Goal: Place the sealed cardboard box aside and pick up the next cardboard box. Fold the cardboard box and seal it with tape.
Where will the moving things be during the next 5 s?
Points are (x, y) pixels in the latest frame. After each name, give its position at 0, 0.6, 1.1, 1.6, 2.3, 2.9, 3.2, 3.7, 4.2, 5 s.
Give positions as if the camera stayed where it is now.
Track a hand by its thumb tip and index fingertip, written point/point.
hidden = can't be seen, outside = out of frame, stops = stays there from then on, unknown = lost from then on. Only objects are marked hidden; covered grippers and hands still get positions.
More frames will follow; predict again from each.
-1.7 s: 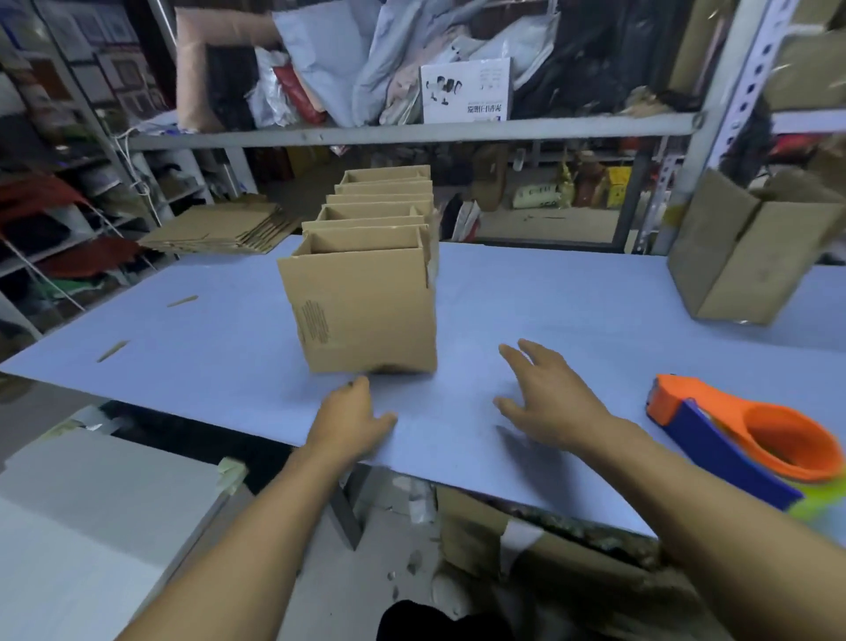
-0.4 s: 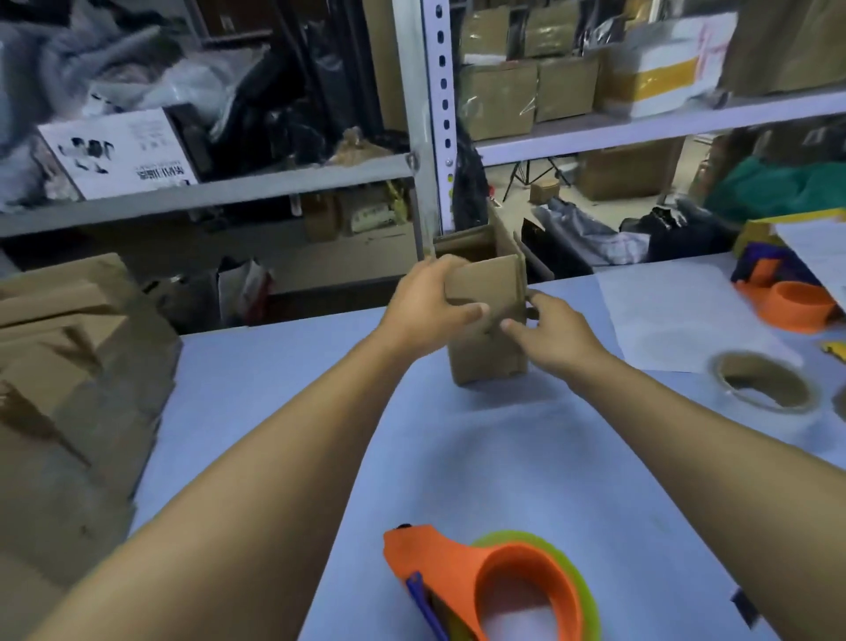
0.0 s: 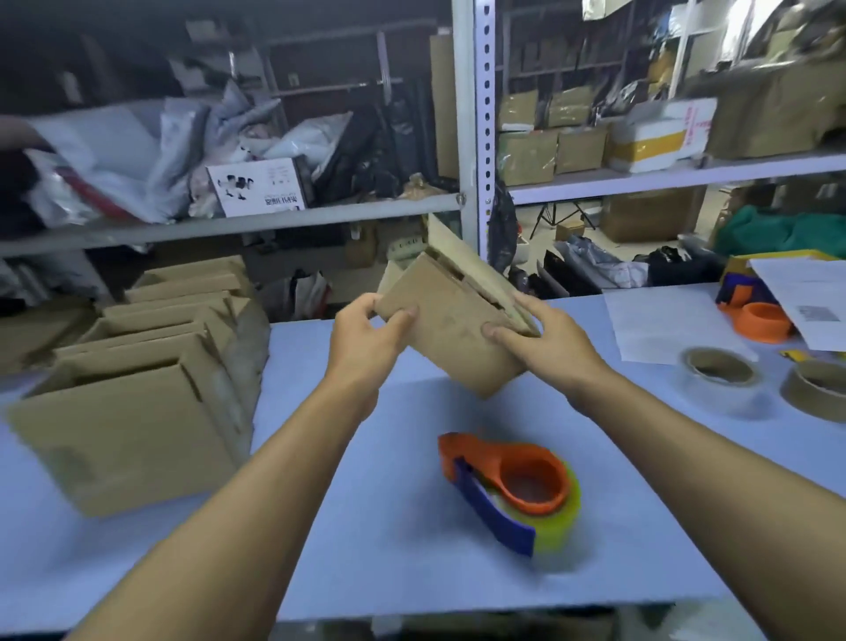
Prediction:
small brown cardboard box: (456, 311) (277, 516) (308, 512) (311, 508) (299, 527) (307, 560) (307, 560) (307, 560) (311, 530) (305, 525)
orange and blue tape dispenser: (513, 492) (513, 492) (513, 492) (513, 492) (498, 475) (459, 492) (454, 504) (481, 522) (492, 526) (492, 543)
left hand: (414, 307)/(407, 315) (196, 569)/(160, 451) (269, 572)/(297, 500) (338, 550)/(337, 524) (360, 522)/(354, 505) (388, 445)/(399, 456) (368, 459)/(381, 473) (328, 435)/(332, 454) (350, 437)/(332, 441) (375, 493)/(374, 476)
right hand: (481, 324)/(508, 288) (351, 514)/(335, 463) (373, 526)/(341, 495) (381, 507)/(375, 474) (483, 523)/(498, 460) (454, 570)/(474, 489) (465, 571)/(442, 435) (471, 533)/(456, 438) (479, 535)/(465, 444) (458, 542)/(458, 463)

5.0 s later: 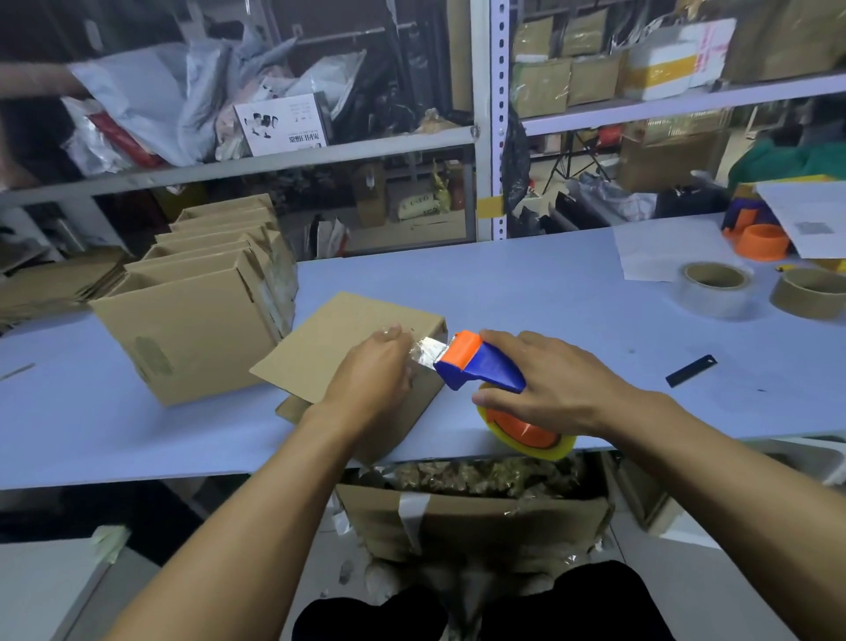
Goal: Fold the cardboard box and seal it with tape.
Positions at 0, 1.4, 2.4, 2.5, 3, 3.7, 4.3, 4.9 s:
orange and blue tape dispenser: (505, 393) (496, 391) (461, 347) (461, 344) (470, 413) (462, 414) (482, 421) (470, 416)
left hand: (407, 363)/(406, 352) (422, 350)/(404, 326) (407, 309)/(413, 312) (405, 306)/(412, 312) (358, 332)/(365, 344) (379, 352)/(392, 329) (380, 393)/(400, 338) (402, 376)/(397, 375)
right hand: (478, 381)/(477, 330) (452, 368)/(481, 363) (449, 350)/(457, 281) (446, 348)/(455, 278) (454, 402)/(449, 335) (445, 394)/(437, 339) (439, 390)/(449, 360) (416, 395)/(447, 382)

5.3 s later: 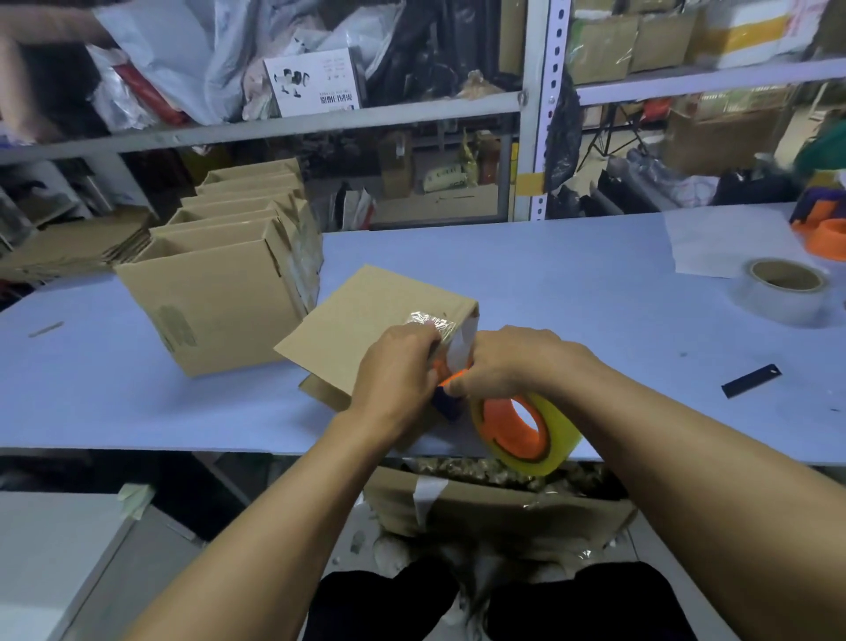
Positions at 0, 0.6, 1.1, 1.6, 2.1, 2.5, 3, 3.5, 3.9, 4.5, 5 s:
small brown cardboard box: (381, 344) (382, 352) (404, 369) (393, 362) (402, 347) (400, 349) (400, 349) (397, 350) (395, 348) (393, 354) (396, 345)
orange and blue tape dispenser: (509, 410) (571, 366) (557, 374) stops
left hand: (433, 368)/(430, 358) (423, 374)/(432, 344) (405, 408)/(427, 352) (416, 392)/(408, 374) (417, 371)/(406, 369) (406, 390)/(405, 352) (402, 403)/(405, 344) (405, 406)/(406, 347) (413, 402)/(411, 350) (402, 409)/(385, 338) (392, 379)/(405, 357)
right hand: (442, 384)/(470, 368) (535, 353)/(547, 329) (499, 377)/(495, 312) (440, 372)/(442, 359) (436, 354)/(452, 362) (428, 371)/(442, 350) (408, 385)/(440, 358) (420, 383)/(437, 360) (416, 374)/(442, 363) (427, 390)/(435, 346) (422, 356)/(427, 363)

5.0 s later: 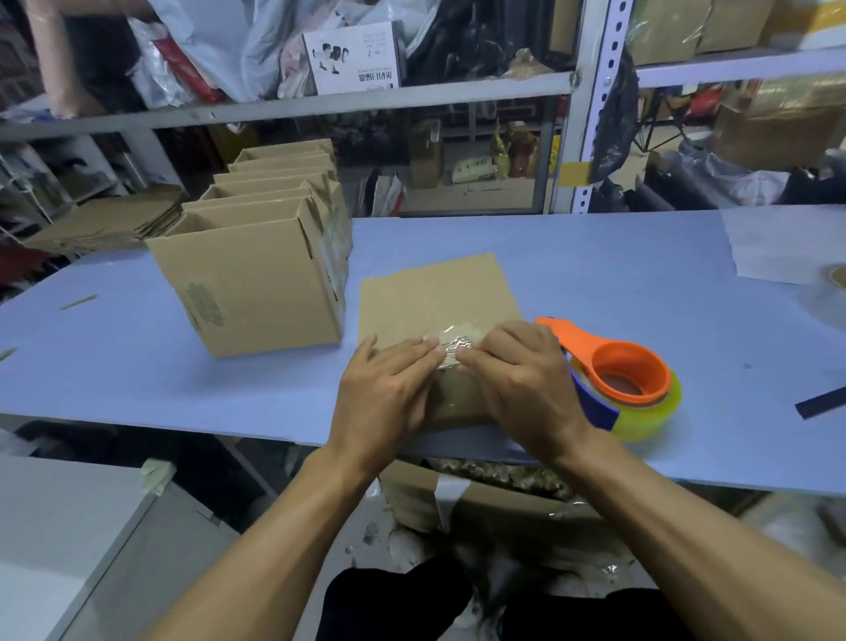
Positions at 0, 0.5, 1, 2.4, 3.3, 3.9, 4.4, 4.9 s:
small brown cardboard box: (440, 337) (444, 330) (458, 245) (442, 311) (449, 338) (424, 341) (421, 347) (442, 361)
orange and blue tape dispenser: (616, 378) (616, 378) (616, 378) (616, 378) (616, 378) (616, 378) (605, 323) (618, 348)
left hand: (426, 374)/(441, 350) (428, 344)/(436, 323) (361, 246)/(332, 223) (404, 335)/(398, 302) (403, 384)/(406, 321) (424, 381)/(442, 336) (499, 330)/(459, 292) (542, 279)/(539, 293)
right hand: (461, 351)/(465, 359) (488, 375)/(468, 317) (510, 285)/(553, 202) (475, 330)/(526, 276) (495, 379)/(429, 329) (533, 358)/(543, 310) (583, 340)/(609, 287) (580, 375)/(605, 303)

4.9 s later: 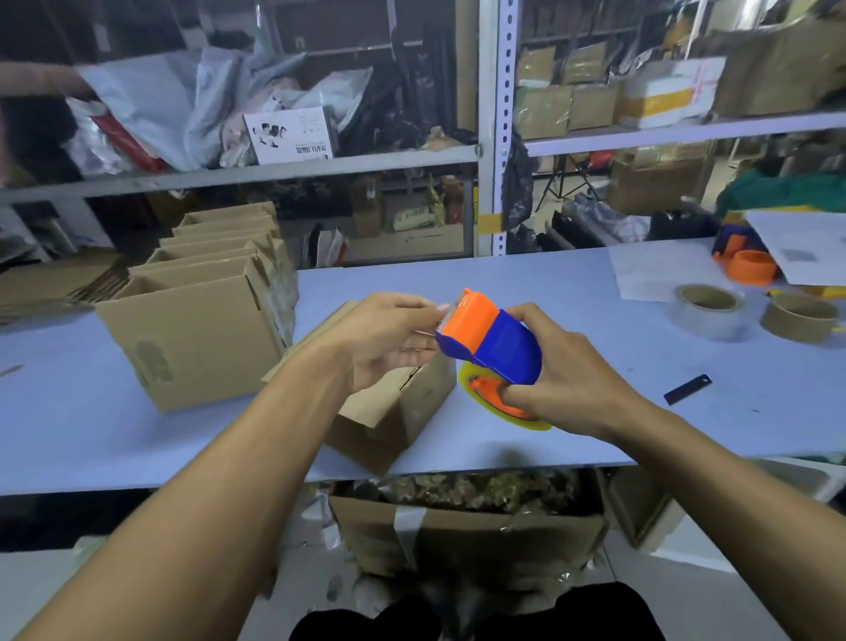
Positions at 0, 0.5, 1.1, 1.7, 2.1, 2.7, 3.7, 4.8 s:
small brown cardboard box: (379, 387) (379, 387) (374, 378) (369, 375) (372, 374) (366, 368) (366, 368) (390, 387)
orange and blue tape dispenser: (497, 357) (510, 399) (524, 394) (525, 403) (557, 420) (484, 400) (499, 401) (507, 354)
left hand: (450, 312)/(449, 323) (396, 307)/(399, 324) (403, 327)/(378, 309) (424, 376)/(423, 343) (420, 375)/(418, 348) (438, 354)/(422, 346) (430, 367)/(425, 338) (427, 312)/(433, 315)
right hand: (483, 383)/(496, 326) (497, 406)/(495, 332) (508, 395)/(501, 334) (483, 395)/(475, 345) (501, 400)/(485, 366) (448, 390)/(454, 375) (448, 390)/(463, 382) (484, 342)/(477, 294)

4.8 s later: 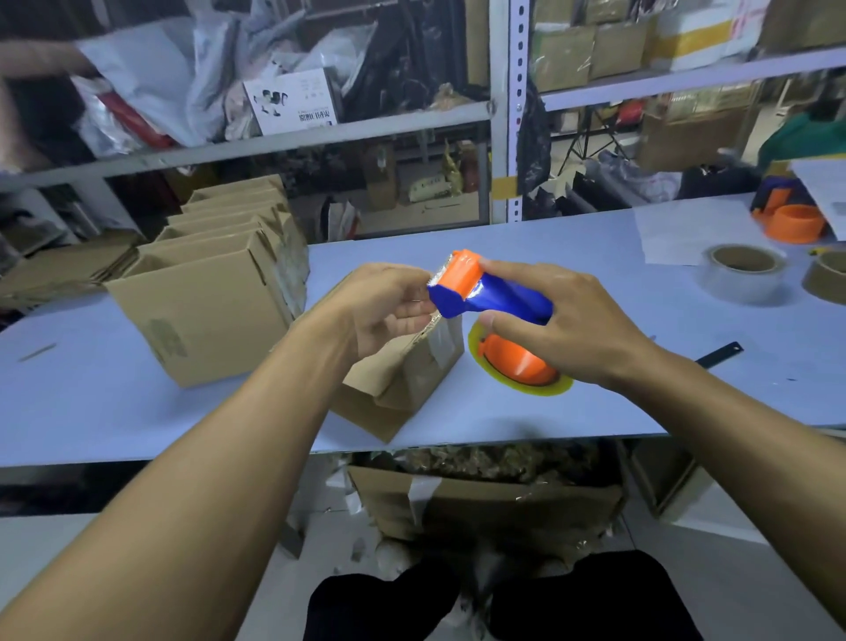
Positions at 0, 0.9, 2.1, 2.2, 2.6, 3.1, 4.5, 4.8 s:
small brown cardboard box: (394, 367) (394, 367) (369, 345) (369, 348) (371, 350) (372, 354) (370, 350) (398, 365)
orange and blue tape dispenser: (502, 321) (490, 366) (474, 382) (474, 384) (488, 388) (531, 413) (541, 342) (544, 355)
left hand: (431, 281)/(437, 285) (384, 302)/(386, 308) (417, 384)/(419, 310) (411, 375)/(417, 309) (412, 370)/(413, 306) (412, 374)/(412, 308) (418, 372)/(413, 339) (406, 422)/(423, 352)
right hand: (488, 311)/(482, 260) (476, 363)/(462, 306) (452, 370)/(448, 321) (455, 371)/(451, 321) (464, 373)/(461, 327) (505, 391)/(488, 354) (527, 359)/(520, 338) (466, 384)/(467, 310)

